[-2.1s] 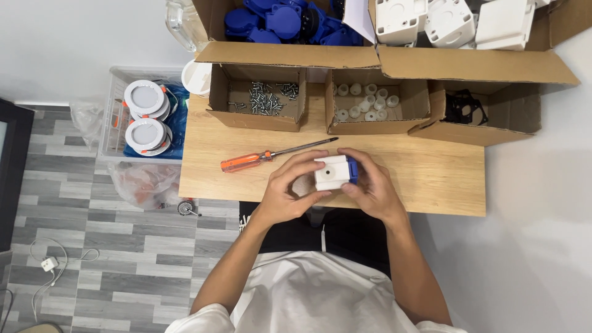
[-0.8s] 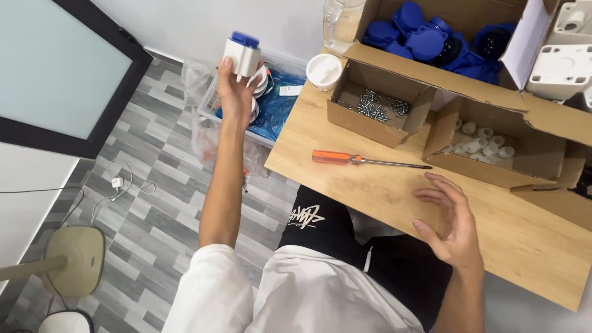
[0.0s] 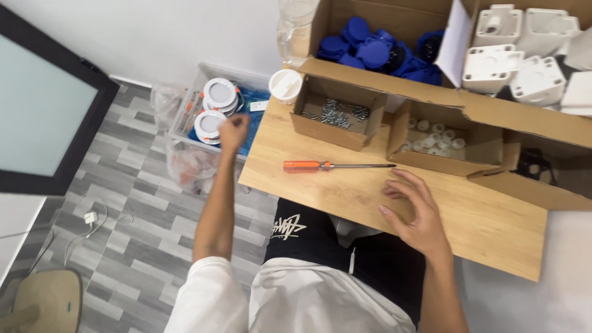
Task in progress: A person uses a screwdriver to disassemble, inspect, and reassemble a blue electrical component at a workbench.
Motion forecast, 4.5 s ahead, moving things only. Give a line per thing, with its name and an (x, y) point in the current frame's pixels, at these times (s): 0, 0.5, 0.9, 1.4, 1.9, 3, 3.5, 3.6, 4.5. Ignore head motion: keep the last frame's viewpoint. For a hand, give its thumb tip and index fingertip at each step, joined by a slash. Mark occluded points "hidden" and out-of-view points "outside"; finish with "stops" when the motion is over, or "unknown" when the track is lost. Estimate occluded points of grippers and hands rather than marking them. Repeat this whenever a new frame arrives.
blue socket cover with black terminal core: (374, 53) (374, 53) (380, 54) (400, 36) (358, 194) (394, 208) (395, 216) (395, 214) (403, 209)
black rubber gasket: hidden hidden hidden hidden hidden (545, 162) (559, 210) (503, 223) (403, 230)
left hand: (247, 116)/(246, 116) (373, 40)/(374, 25) (377, 71)/(377, 42) (395, 50)/(410, 13) (370, 205)/(379, 184) (395, 225)/(405, 202) (389, 236)/(403, 202) (389, 235)/(403, 201) (394, 230)/(400, 232)
right hand: (381, 208)/(388, 183) (384, 208)/(385, 190) (387, 209)/(387, 194) (390, 209)/(389, 194) (510, 194)/(516, 188) (547, 158)/(547, 158) (565, 214)/(583, 213) (523, 223)/(545, 222) (415, 235)/(416, 220)

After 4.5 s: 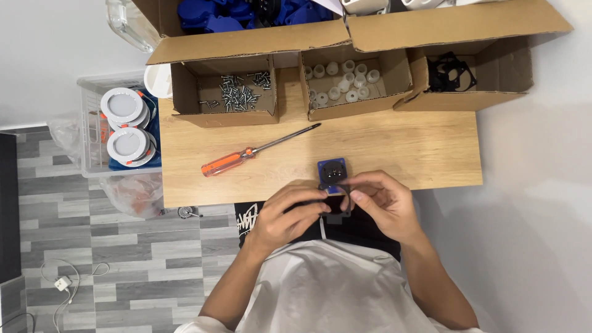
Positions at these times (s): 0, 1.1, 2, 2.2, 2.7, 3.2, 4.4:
black rubber gasket: (337, 199) (335, 172) (334, 171) (334, 172) (335, 176) (333, 180) (331, 179)
left hand: (324, 206)/(330, 206) (322, 178)/(328, 176) (323, 181)/(327, 177) (322, 182)/(327, 179) (318, 185)/(326, 186) (316, 189)/(325, 191) (328, 199)/(320, 170)
right hand: (353, 196)/(349, 180) (348, 175)/(344, 173) (349, 176)/(344, 173) (349, 178)/(343, 175) (352, 183)/(345, 185) (352, 186)/(337, 187) (336, 195)/(339, 188)

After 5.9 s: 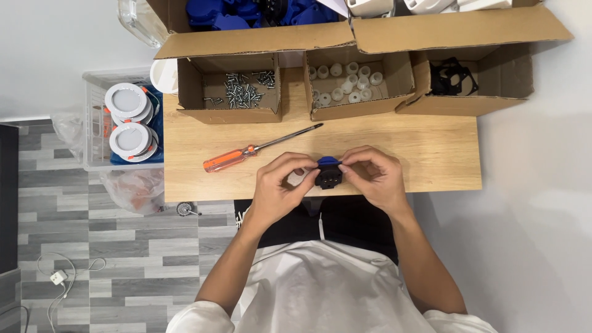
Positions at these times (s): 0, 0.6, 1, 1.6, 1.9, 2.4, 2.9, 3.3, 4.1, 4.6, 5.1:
blue socket cover with black terminal core: (327, 172) (325, 163) (330, 162) (331, 158) (330, 159) (318, 166) (308, 161) (300, 156) (291, 157) (279, 169) (287, 173)
black rubber gasket: (327, 172) (325, 163) (330, 162) (331, 159) (330, 160) (319, 166) (311, 161) (303, 155) (292, 157) (280, 170) (288, 174)
white square socket housing: (372, 6) (372, 6) (372, 6) (372, 6) (372, 6) (372, 6) outside outside (337, 168) (327, 174) (328, 172)
left hand: (318, 172)/(319, 165) (310, 160)/(309, 154) (315, 159)/(314, 150) (325, 174)/(319, 144) (321, 177)/(321, 148) (329, 188)/(318, 145) (320, 183)/(306, 138) (314, 178)/(299, 132) (287, 168)/(277, 132) (265, 179)/(277, 140) (275, 188)/(280, 143)
right hand: (339, 167)/(341, 161) (345, 170)/(343, 153) (344, 172)/(345, 152) (346, 170)/(348, 150) (345, 170)/(346, 151) (385, 96)/(390, 68) (368, 8)/outside (422, 3)/outside (341, 189)/(343, 147) (336, 196)/(334, 158) (327, 199)/(337, 161)

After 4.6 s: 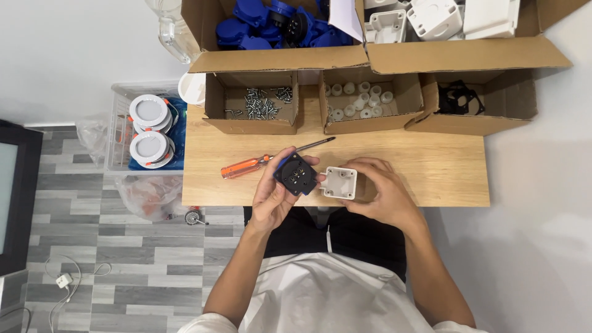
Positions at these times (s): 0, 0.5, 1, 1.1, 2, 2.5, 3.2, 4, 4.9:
blue socket cover with black terminal core: (295, 175) (302, 179) (315, 188) (316, 188) (310, 174) (335, 175) (339, 181) stops
black rubber gasket: (296, 176) (303, 180) (316, 189) (317, 189) (308, 174) hidden hidden hidden hidden
left hand: (282, 183)/(293, 148) (291, 192)/(297, 151) (307, 204)/(307, 160) (309, 205)/(309, 161) (315, 192)/(302, 151) (341, 194)/(338, 159) (344, 196)/(345, 167) (340, 199)/(340, 164) (339, 196)/(341, 166)
right hand: (347, 205)/(346, 168) (339, 207)/(350, 170) (326, 196)/(327, 200) (328, 195)/(329, 201) (347, 194)/(366, 160) (339, 199)/(349, 155) (343, 201)/(351, 156) (340, 197)/(337, 172) (343, 197)/(336, 175)

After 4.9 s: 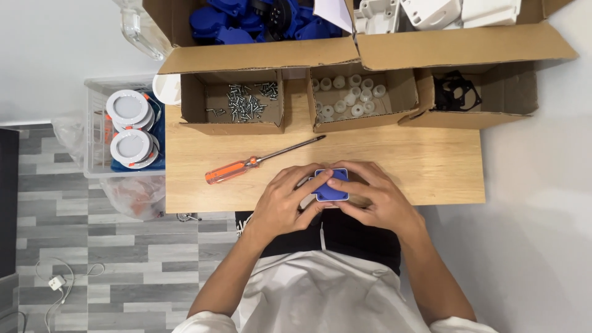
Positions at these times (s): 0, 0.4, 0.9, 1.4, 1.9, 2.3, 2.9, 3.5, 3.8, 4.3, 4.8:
blue socket cover with black terminal core: (331, 184) (332, 184) (331, 186) (333, 186) (331, 188) (332, 190) (325, 189) (320, 191) (325, 197) (326, 202) (322, 212)
white square socket housing: (332, 186) (332, 189) (331, 192) (333, 193) (332, 194) (333, 197) (326, 194) (320, 195) (325, 199) (326, 205) (322, 212)
small white cable grommet: hidden hidden hidden hidden hidden hidden (324, 109) (362, 174) (363, 189) (356, 203) (346, 212)
left hand: (331, 203)/(332, 172) (330, 205)/(332, 172) (328, 208)/(329, 175) (330, 210)/(325, 174) (326, 214)/(328, 172) (328, 211)/(348, 185) (323, 214)/(331, 176) (331, 219)/(317, 178) (334, 223)/(330, 181) (332, 222)/(327, 187) (327, 229)/(318, 195)
right hand: (336, 203)/(327, 181) (351, 133)/(341, 109) (349, 96)/(348, 88) (368, 94)/(365, 87) (354, 107)/(346, 94) (338, 113)/(328, 93) (325, 120)/(328, 109) (353, 186)/(359, 168) (368, 197)/(364, 182) (358, 213)/(359, 196) (347, 217)/(346, 203)

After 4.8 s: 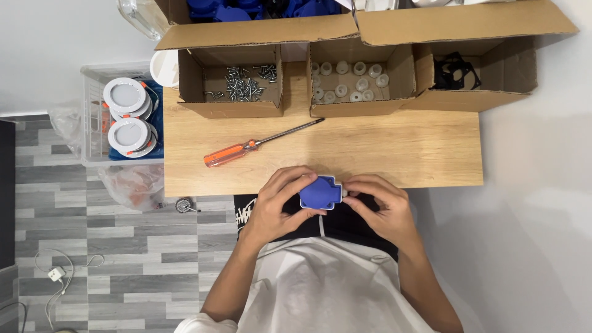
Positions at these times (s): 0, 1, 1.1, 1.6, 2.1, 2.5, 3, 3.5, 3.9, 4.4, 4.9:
blue socket cover with black terminal core: (320, 193) (331, 210) (332, 207) (320, 183) (314, 169) stops
white square socket housing: (320, 192) (328, 187) (329, 185) (319, 182) (314, 171) stops
orange-handled screwdriver: (251, 145) (251, 145) (251, 145) (251, 145) (251, 145) (251, 145) (239, 151) (154, 103) (195, 84) (191, 87) (158, 144)
left hand: (325, 209)/(316, 174) (326, 210)/(331, 205) (325, 209)/(329, 200) (323, 198)/(313, 164) (318, 188)/(309, 151) (276, 177)/(261, 145) (219, 169)/(212, 160) (124, 128)/(71, 114) (179, 93)/(151, 76) (177, 99)/(146, 85) (106, 180)/(46, 183)
right hand: (345, 198)/(344, 184) (354, 189)/(350, 189) (356, 185)/(349, 186) (350, 176)/(344, 180) (346, 166)/(345, 170) (340, 169)/(346, 171) (342, 170)/(347, 172) (342, 170)/(347, 174) (340, 170)/(346, 173) (340, 170)/(346, 173) (356, 168)/(355, 156)

